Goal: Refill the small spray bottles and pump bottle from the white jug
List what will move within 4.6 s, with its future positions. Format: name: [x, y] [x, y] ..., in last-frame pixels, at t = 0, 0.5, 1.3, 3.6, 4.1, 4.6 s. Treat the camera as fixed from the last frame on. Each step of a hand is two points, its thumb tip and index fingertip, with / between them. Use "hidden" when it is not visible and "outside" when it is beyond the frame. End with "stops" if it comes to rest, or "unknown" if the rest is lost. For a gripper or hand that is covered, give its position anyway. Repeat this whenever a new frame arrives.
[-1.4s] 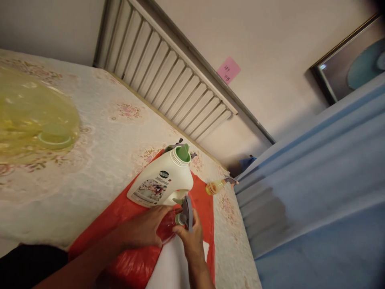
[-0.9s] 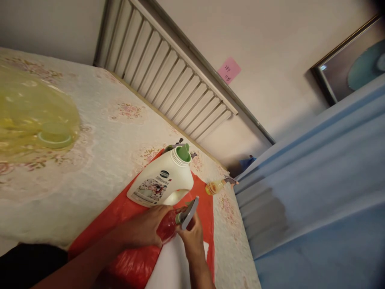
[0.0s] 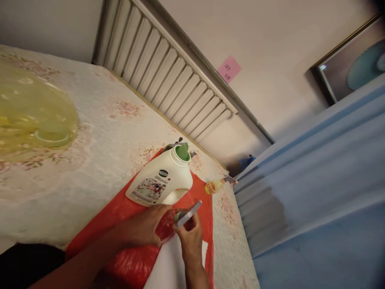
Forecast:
pink spray bottle with grey trigger: [167, 226] [167, 225] [169, 224] [215, 196] stops
yellow translucent bottle: hidden hidden hidden [184, 163] [182, 164] [195, 169]
grey spray head with dip tube: hidden hidden hidden [192, 153] [191, 154] [210, 164]
right hand: [174, 222]/[179, 212] [175, 221]/[179, 211] [160, 242]/[171, 217] [204, 193]/[204, 192] [186, 156]/[189, 156] [204, 164]/[204, 165]

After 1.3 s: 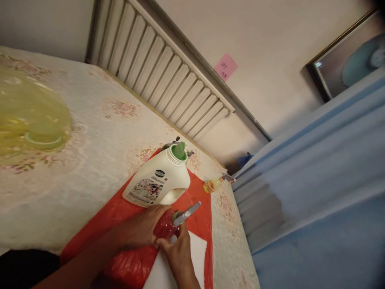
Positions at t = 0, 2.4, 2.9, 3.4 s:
pink spray bottle with grey trigger: [166, 225] [213, 195] stops
yellow translucent bottle: hidden [181, 162] [179, 163] [192, 169]
grey spray head with dip tube: hidden [189, 152] [188, 153] [207, 163]
right hand: [158, 243]/[168, 217] [202, 191]/[202, 191] [184, 155]/[186, 155] [202, 163]/[201, 164]

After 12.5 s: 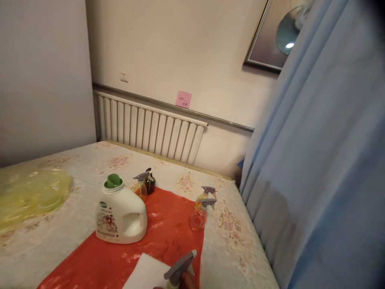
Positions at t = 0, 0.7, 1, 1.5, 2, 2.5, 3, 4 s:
yellow translucent bottle: hidden hidden outside outside outside [110, 283] [115, 265] [114, 267]
grey spray head with dip tube: hidden hidden [162, 285] [153, 288] [134, 288] [123, 258] [153, 227] [165, 234]

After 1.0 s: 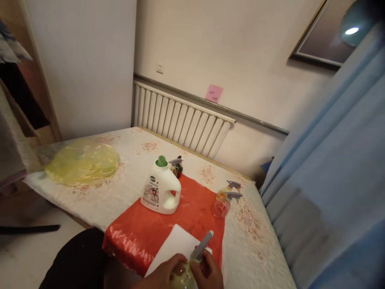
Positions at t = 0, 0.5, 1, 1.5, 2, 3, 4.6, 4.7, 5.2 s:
yellow translucent bottle: [182, 279] [175, 276] [165, 261] [160, 235] [162, 224] [161, 226] [161, 225] [162, 225] [165, 225]
grey spray head with dip tube: [202, 246] [193, 247] [180, 243] [169, 220] [194, 202] [202, 209] [187, 220] [183, 219] [173, 214]
left hand: outside/[190, 270] outside/[181, 257] [161, 282]/[170, 241] [154, 250]/[162, 222] [160, 233]/[161, 211] [162, 233]/[161, 212] [163, 232]/[160, 212] [162, 233]/[160, 212] [159, 233]/[161, 214]
right hand: [191, 260]/[194, 251] [182, 259]/[188, 249] [169, 256]/[174, 243] [163, 231]/[164, 223] [184, 208]/[191, 199] [194, 211]/[198, 206] [177, 226]/[182, 215] [173, 226]/[177, 216] [168, 223]/[168, 214]

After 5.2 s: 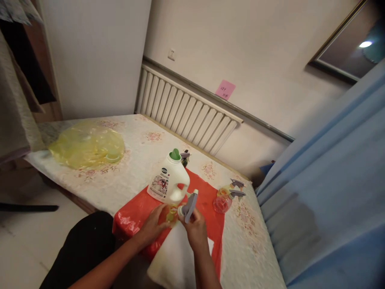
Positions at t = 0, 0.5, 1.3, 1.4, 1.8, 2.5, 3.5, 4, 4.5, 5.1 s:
grey spray head with dip tube: [189, 206] [192, 208] [222, 201] [214, 203] [206, 210] [200, 209] stops
left hand: [168, 222]/[169, 205] [171, 224]/[170, 202] [172, 221]/[171, 204] [164, 222]/[168, 216] [100, 227]/[103, 223] [95, 227]/[92, 234] [58, 229]/[52, 241] [57, 229]/[46, 241] [66, 216]/[65, 219] [158, 221]/[160, 205]
right hand: [182, 214]/[182, 206] [182, 214]/[183, 207] [214, 206]/[215, 202] [211, 210]/[211, 208] [206, 218]/[205, 216] [210, 219]/[212, 212] [197, 247]/[196, 238] [195, 253]/[193, 243] stops

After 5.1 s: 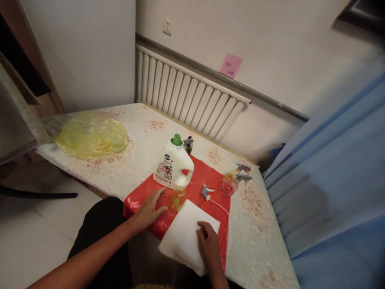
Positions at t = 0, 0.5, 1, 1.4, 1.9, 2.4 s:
left hand: [164, 205]/[165, 190] [180, 204]/[175, 185] [182, 199]/[176, 184] [182, 199]/[174, 184] [181, 199]/[174, 183] [181, 199]/[177, 185]

